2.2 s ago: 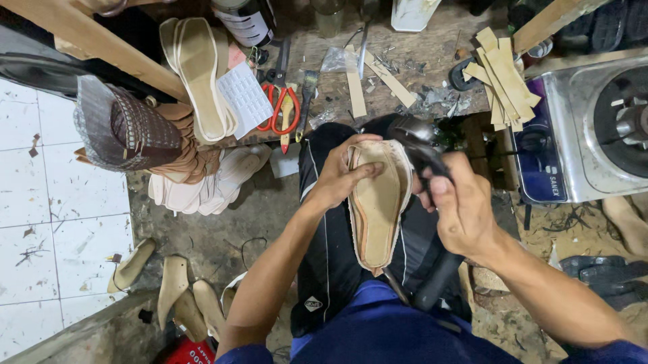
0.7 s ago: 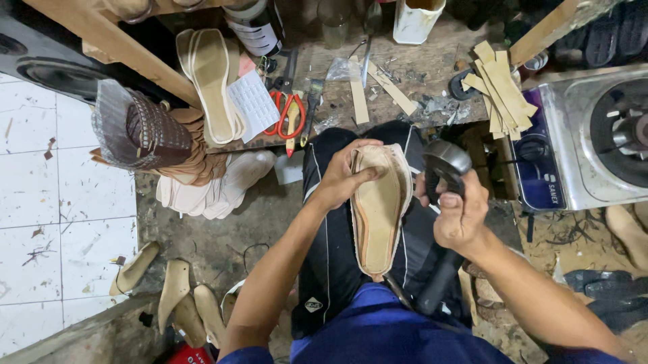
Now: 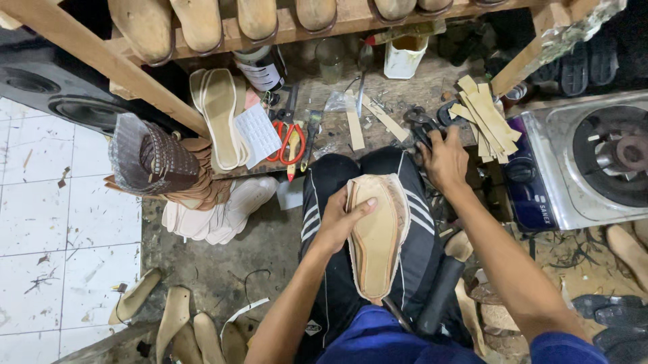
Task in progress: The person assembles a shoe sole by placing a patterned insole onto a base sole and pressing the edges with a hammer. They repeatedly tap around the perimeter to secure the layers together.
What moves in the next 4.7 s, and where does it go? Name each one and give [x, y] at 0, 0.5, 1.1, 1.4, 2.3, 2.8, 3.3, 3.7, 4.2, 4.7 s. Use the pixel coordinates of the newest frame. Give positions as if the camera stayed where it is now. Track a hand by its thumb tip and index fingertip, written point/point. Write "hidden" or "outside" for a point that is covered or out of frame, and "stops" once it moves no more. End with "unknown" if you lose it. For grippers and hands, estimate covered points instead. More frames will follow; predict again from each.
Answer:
beige patterned shoe on a wooden last: [377, 237] [382, 242] [368, 242] [365, 207] [345, 192] [380, 278] [385, 296] [385, 299] stops
left hand: [373, 201]/[373, 184] [381, 221]/[377, 199] [316, 206]/[302, 158] [352, 216]/[333, 181] [317, 174]/[332, 163] [373, 299]/[358, 241] [354, 281]/[352, 270] [347, 272]/[344, 279] [346, 270]/[343, 274] [350, 267]/[346, 273]
right hand: [419, 143]/[430, 133] [419, 142]/[430, 131] [425, 257]/[397, 244] [412, 264]/[415, 227] [414, 246]/[407, 218] [421, 249]/[410, 236] [423, 267]/[429, 266] [422, 263]/[428, 263] [422, 263]/[427, 263] [418, 265]/[419, 266]

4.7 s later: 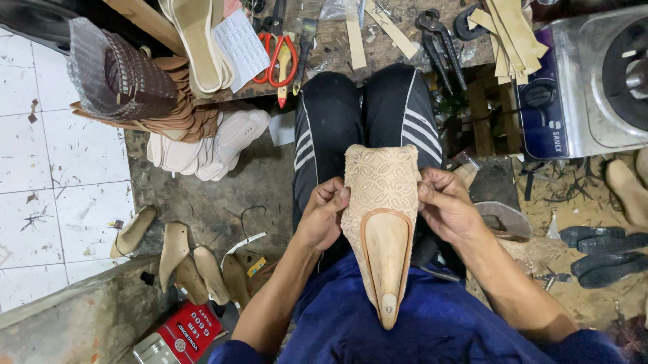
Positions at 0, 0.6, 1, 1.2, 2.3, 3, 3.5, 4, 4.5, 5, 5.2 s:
beige patterned shoe on a wooden last: [383, 224] [385, 229] [387, 147] [379, 83] [357, 116] [359, 105] [357, 103] [368, 99] [367, 96] [331, 115] [340, 123]
dark metal pincers: [438, 47] [438, 47] [440, 42] [445, 35] [428, 134] [419, 120] [423, 125] [484, 118] [441, 93] [391, 145] [358, 180]
left hand: [348, 191]/[345, 198] [346, 200]/[404, 190] [373, 173]/[366, 168] [412, 118]/[395, 112] [390, 128]/[399, 90] [389, 113]/[397, 70] [409, 88]/[406, 63] [404, 103]/[414, 55] [411, 94]/[418, 40] [289, 130]/[267, 113] [303, 167]/[289, 139]
right hand: [421, 188]/[421, 190] [415, 188]/[396, 176] [438, 75]/[439, 64] [437, 56]/[446, 42] [421, 160]/[423, 145] [418, 134]/[429, 118] [424, 136]/[436, 125] [454, 104]/[451, 104] [442, 102]/[434, 108] [386, 156]/[385, 161] [356, 198]/[354, 191]

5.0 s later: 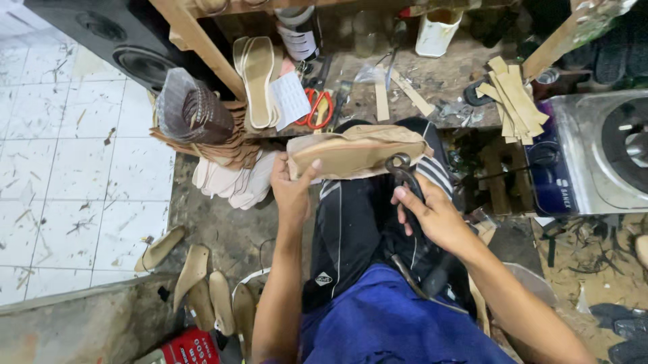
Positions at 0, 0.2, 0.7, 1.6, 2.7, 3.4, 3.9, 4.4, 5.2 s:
beige patterned shoe on a wooden last: [356, 153] [363, 159] [373, 182] [372, 147] [372, 148] [379, 149] [380, 162] [361, 144] [351, 142]
dark metal pincers: [405, 182] [377, 206] [384, 236] [357, 190] [384, 227] [351, 262] stops
left hand: [320, 160]/[305, 146] [328, 192]/[320, 168] [345, 229]/[346, 211] [332, 180]/[327, 159] [339, 184]/[336, 149] [339, 192]/[341, 160] [326, 168]/[317, 149] [355, 166]/[353, 142] [346, 165]/[338, 136]
right hand: [400, 189]/[399, 194] [371, 221]/[370, 217] [374, 260]/[376, 247] [353, 201]/[362, 196] [362, 212]/[364, 197] [382, 201]/[386, 183] [424, 160]/[417, 154] [412, 176]/[409, 168] [410, 174]/[407, 169]

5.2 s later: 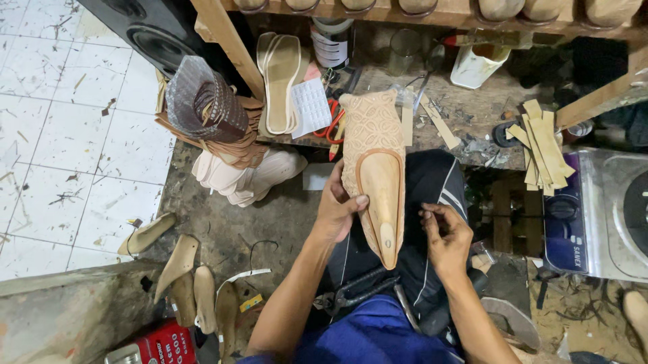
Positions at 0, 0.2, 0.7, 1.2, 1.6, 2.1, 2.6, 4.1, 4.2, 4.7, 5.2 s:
beige patterned shoe on a wooden last: [374, 174] [365, 168] [362, 164] [362, 167] [354, 152] [349, 153] [348, 154] [343, 252] [340, 256] [348, 214] [328, 249]
bent metal hook tool with black handle: [438, 317] [438, 317] [438, 317] [438, 317] [438, 317] [438, 317] [438, 317] outside [459, 354] [486, 146] [496, 150]
left hand: [366, 199]/[360, 163] [352, 179]/[351, 155] [338, 151]/[355, 144] [338, 150]/[356, 145] [347, 162]/[340, 146] [349, 178]/[333, 153] [352, 182]/[333, 157] [337, 243]/[323, 209] [338, 247]/[325, 214] [342, 201]/[335, 180] [325, 247]/[316, 223]
right hand: [427, 213]/[425, 207] [428, 212]/[424, 206] [428, 211]/[425, 206] [426, 211]/[424, 206] [406, 232]/[429, 216] [400, 232]/[423, 226] [397, 235]/[425, 228] outside/[451, 340] outside/[472, 334] [484, 169]/[498, 146] [453, 204]/[453, 197]

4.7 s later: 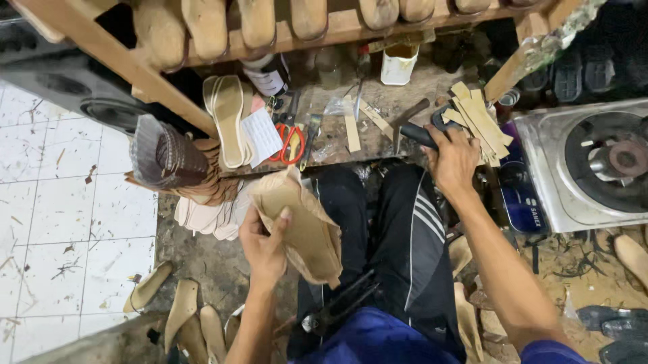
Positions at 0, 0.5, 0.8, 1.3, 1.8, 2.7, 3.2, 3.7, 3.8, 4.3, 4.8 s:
beige patterned shoe on a wooden last: [298, 226] [289, 263] [283, 280] [302, 263] [377, 190] [380, 193] [380, 195] [382, 196] [381, 193] stops
dark metal pincers: [339, 305] [339, 305] [330, 332] [365, 306] [466, 243] [441, 186] [439, 230] [463, 230] [448, 226] [455, 221] [444, 193]
left hand: [289, 216]/[280, 198] [284, 262]/[274, 241] [277, 278]/[263, 256] [296, 253]/[281, 229] [403, 187]/[398, 156] [409, 188]/[413, 160] [405, 194]/[409, 166] [411, 204]/[414, 165] [412, 201]/[415, 161] [412, 195]/[423, 164] [413, 193]/[421, 158]
right hand: [425, 155]/[430, 132] [400, 194]/[398, 188] [341, 341]/[337, 314] [375, 328]/[375, 313] [463, 238]/[466, 237] [425, 180]/[440, 175] [434, 243]/[422, 236] [444, 219]/[444, 227] [432, 212]/[431, 223] [437, 213]/[436, 220] [434, 210]/[449, 199]

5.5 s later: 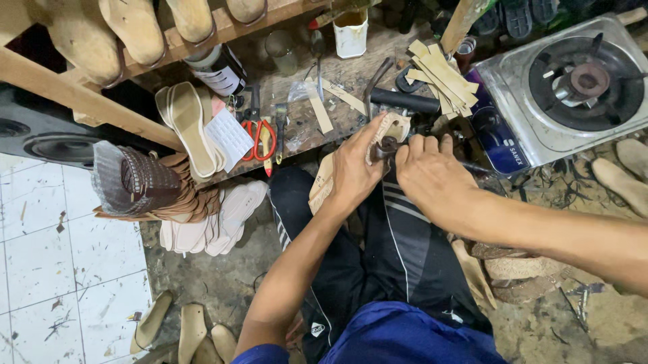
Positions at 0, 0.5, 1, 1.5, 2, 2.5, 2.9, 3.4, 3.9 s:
beige patterned shoe on a wooden last: [357, 162] [356, 168] [357, 169] [359, 172] [359, 176] [358, 179] [358, 181] [361, 183] [364, 185]
dark metal pincers: [400, 152] [399, 155] [397, 155] [398, 151] [400, 152] [397, 154] [396, 162] [398, 166] [401, 167]
left hand: [379, 155]/[382, 111] [372, 149]/[374, 118] [372, 148]/[373, 118] [372, 156]/[375, 121] [375, 150]/[378, 125] [372, 151]/[376, 127] [375, 151]/[379, 129] [379, 150]/[386, 130] [385, 148]/[391, 132]

